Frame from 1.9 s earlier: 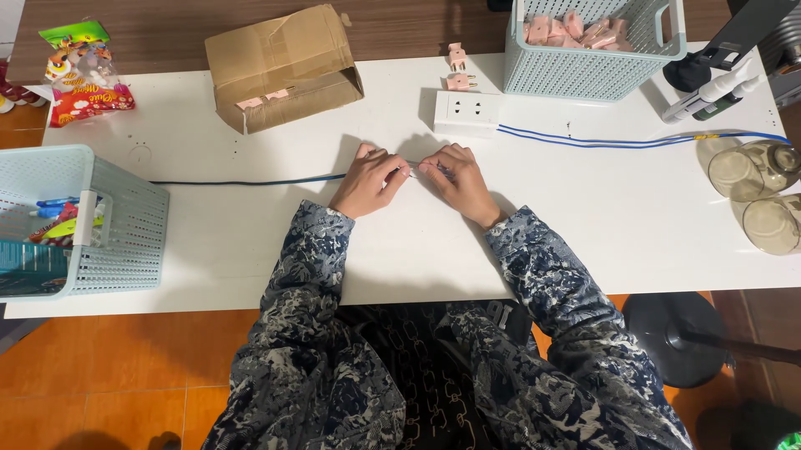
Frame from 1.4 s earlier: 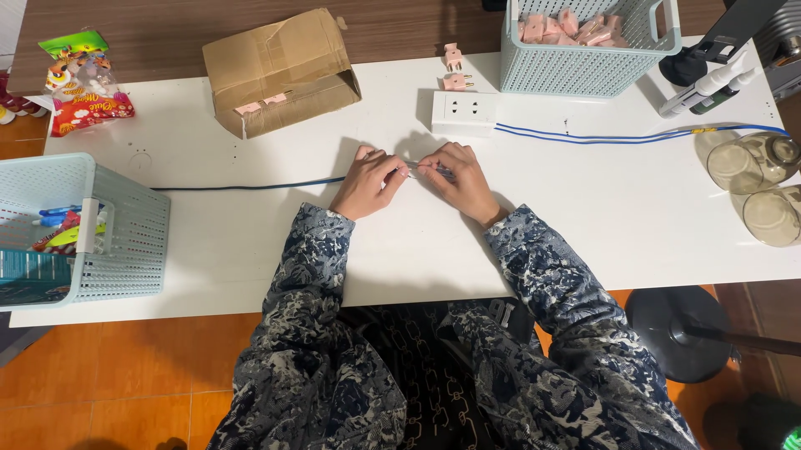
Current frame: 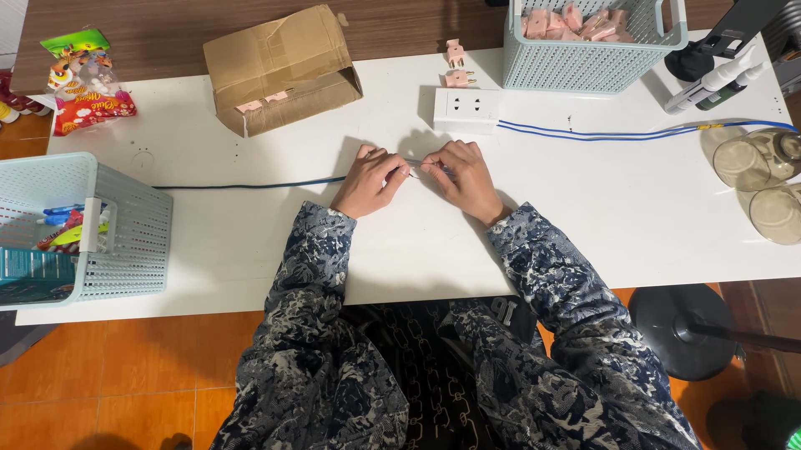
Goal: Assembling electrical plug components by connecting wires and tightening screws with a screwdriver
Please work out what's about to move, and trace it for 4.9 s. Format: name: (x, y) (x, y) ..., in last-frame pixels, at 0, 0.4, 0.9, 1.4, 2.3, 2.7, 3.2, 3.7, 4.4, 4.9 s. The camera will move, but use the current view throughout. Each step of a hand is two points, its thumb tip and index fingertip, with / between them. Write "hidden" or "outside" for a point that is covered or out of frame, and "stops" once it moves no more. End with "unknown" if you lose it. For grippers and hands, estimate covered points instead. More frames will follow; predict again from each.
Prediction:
clear-handled screwdriver: (428, 164) (427, 164) (429, 166) (426, 165) (428, 163) (427, 164) (424, 164) (425, 164) (440, 153) (484, 113)
left hand: (409, 169)/(402, 176) (409, 169)/(404, 174) (405, 163)/(400, 168) (404, 161)/(399, 167) (403, 160)/(399, 166) (402, 159)/(398, 165) (403, 161)/(398, 167) (402, 161)/(398, 166) (386, 146)/(387, 138) (447, 68)/(477, 42)
right hand: (423, 167)/(427, 165) (423, 166)/(427, 167) (418, 174)/(428, 160) (419, 169)/(421, 167) (422, 165)/(421, 164) (418, 169)/(421, 159) (419, 168)/(424, 165) (420, 167)/(424, 167) (447, 159)/(452, 149) (485, 123)/(493, 115)

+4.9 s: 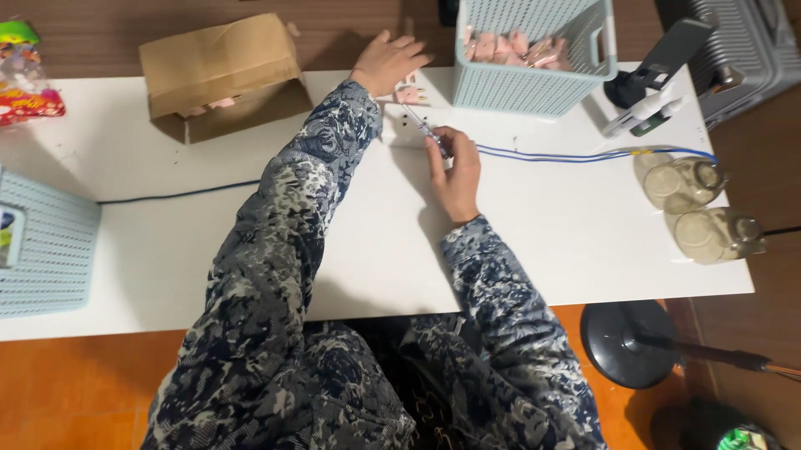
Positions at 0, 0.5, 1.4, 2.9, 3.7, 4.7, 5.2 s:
clear-handled screwdriver: (428, 131) (435, 131) (405, 135) (380, 152) (376, 157) stops
pink two-pin plug body: (392, 68) (384, 65) (357, 172) (358, 180) stops
left hand: (401, 83)/(430, 60) (370, 84)/(385, 59) (357, 180)/(373, 160) (367, 191)/(362, 178) (360, 188)/(365, 180) (369, 201)/(363, 186) (370, 197)/(363, 186)
right hand: (429, 141)/(437, 134) (434, 137)/(439, 131) (402, 140)/(421, 109) (380, 154)/(388, 122) (375, 158)/(379, 134) (368, 163)/(374, 139) (375, 162)/(375, 137)

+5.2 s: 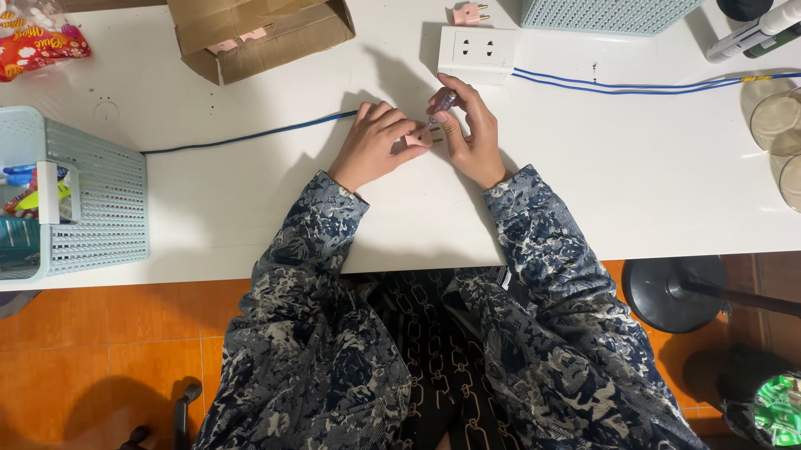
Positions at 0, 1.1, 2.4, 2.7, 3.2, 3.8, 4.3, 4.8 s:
clear-handled screwdriver: (439, 106) (435, 110) (426, 126) (421, 125) (430, 125) (422, 129) (427, 121) (425, 129)
right hand: (440, 110)/(441, 79) (436, 112)/(436, 84) (426, 123)/(412, 103) (414, 128)/(408, 107) (428, 131)/(422, 106) (421, 134)/(416, 114) (424, 128)/(417, 100) (417, 135)/(412, 107)

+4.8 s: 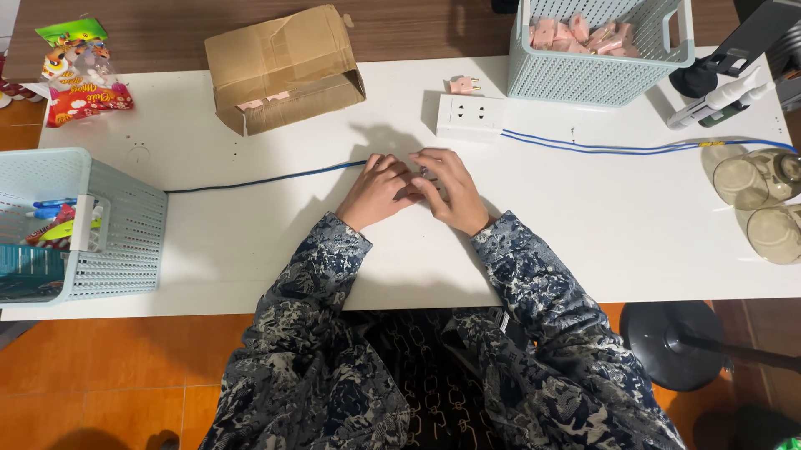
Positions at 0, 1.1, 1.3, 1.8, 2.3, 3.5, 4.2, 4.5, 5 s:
clear-handled screwdriver: (423, 172) (424, 168) (423, 171) (427, 165) (462, 150) (449, 193) (438, 193) (431, 185) (439, 184)
pink two-pin plug body: (412, 189) (417, 189) (413, 190) (419, 187) (423, 180) (389, 147) (384, 145) (385, 146) (414, 178)
left hand: (421, 199)/(411, 187) (419, 199)/(411, 186) (420, 199)/(413, 185) (419, 196)/(413, 182) (423, 189)/(421, 177) (376, 134)/(381, 124) (370, 132)/(378, 125) (371, 134)/(379, 124) (410, 165)/(418, 152)
right hand: (416, 178)/(412, 154) (423, 175)/(418, 151) (418, 176)/(416, 152) (424, 169)/(423, 146) (456, 152)/(457, 125) (428, 192)/(424, 187) (432, 191)/(414, 177) (424, 181)/(410, 168) (414, 192)/(416, 169)

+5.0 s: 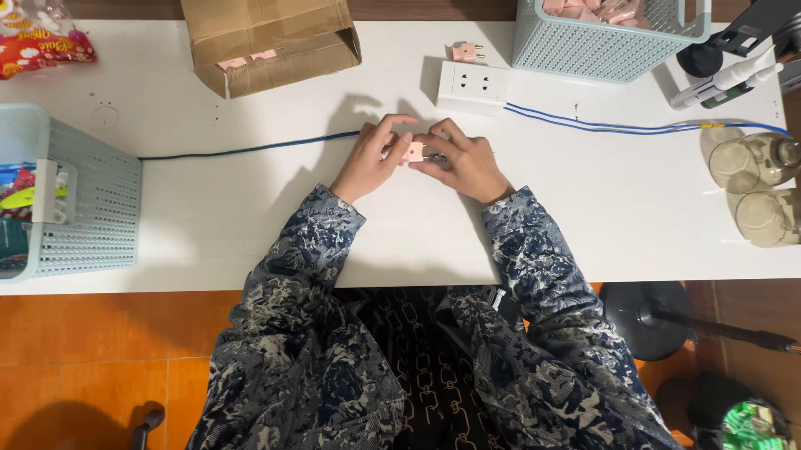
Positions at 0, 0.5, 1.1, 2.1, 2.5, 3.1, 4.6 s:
clear-handled screwdriver: (439, 159) (435, 168) (460, 143) (454, 125) (470, 105) (451, 125) (427, 147)
pink two-pin plug body: (413, 151) (410, 172) (412, 173) (412, 168) (408, 159) (417, 158) (412, 163)
pink plug cover: hidden hidden (438, 136) (438, 136) (447, 122) stops
left hand: (410, 138)/(419, 124) (368, 134)/(365, 126) (417, 176)/(411, 152) (416, 177)/(412, 163) (414, 173)/(410, 161) (420, 167)/(414, 154) (416, 171)/(402, 162)
right hand: (412, 167)/(415, 142) (412, 188)/(415, 163) (433, 154)/(438, 128) (444, 133)/(443, 113) (456, 120)/(454, 103) (454, 129)/(452, 107) (422, 149)/(419, 124)

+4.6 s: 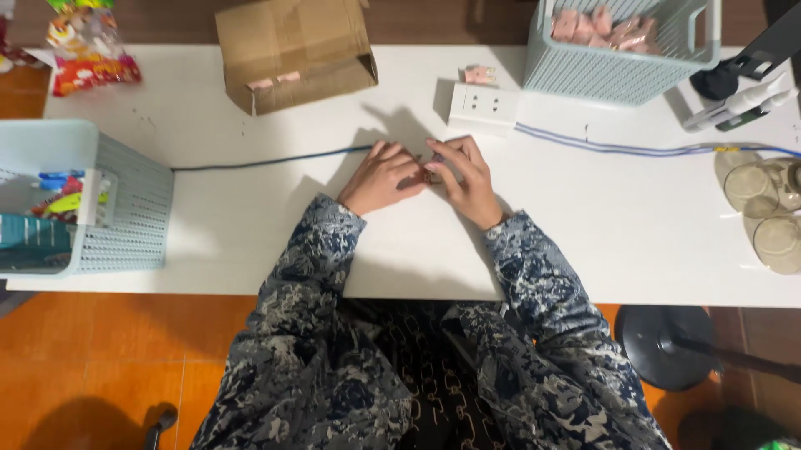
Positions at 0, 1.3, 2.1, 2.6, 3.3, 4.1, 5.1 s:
clear-handled screwdriver: (436, 160) (440, 150) (461, 119) (447, 121) (468, 128) stops
left hand: (427, 184)/(413, 176) (423, 180)/(416, 165) (378, 131)/(388, 118) (376, 131)/(373, 137) (415, 158)/(414, 161) (413, 157)/(410, 162) (413, 161)/(417, 160)
right hand: (432, 163)/(429, 139) (438, 154)/(438, 124) (475, 123)/(468, 118) (455, 133)/(453, 123) (423, 160)/(425, 153) (429, 155)/(431, 154) (432, 168)/(433, 160)

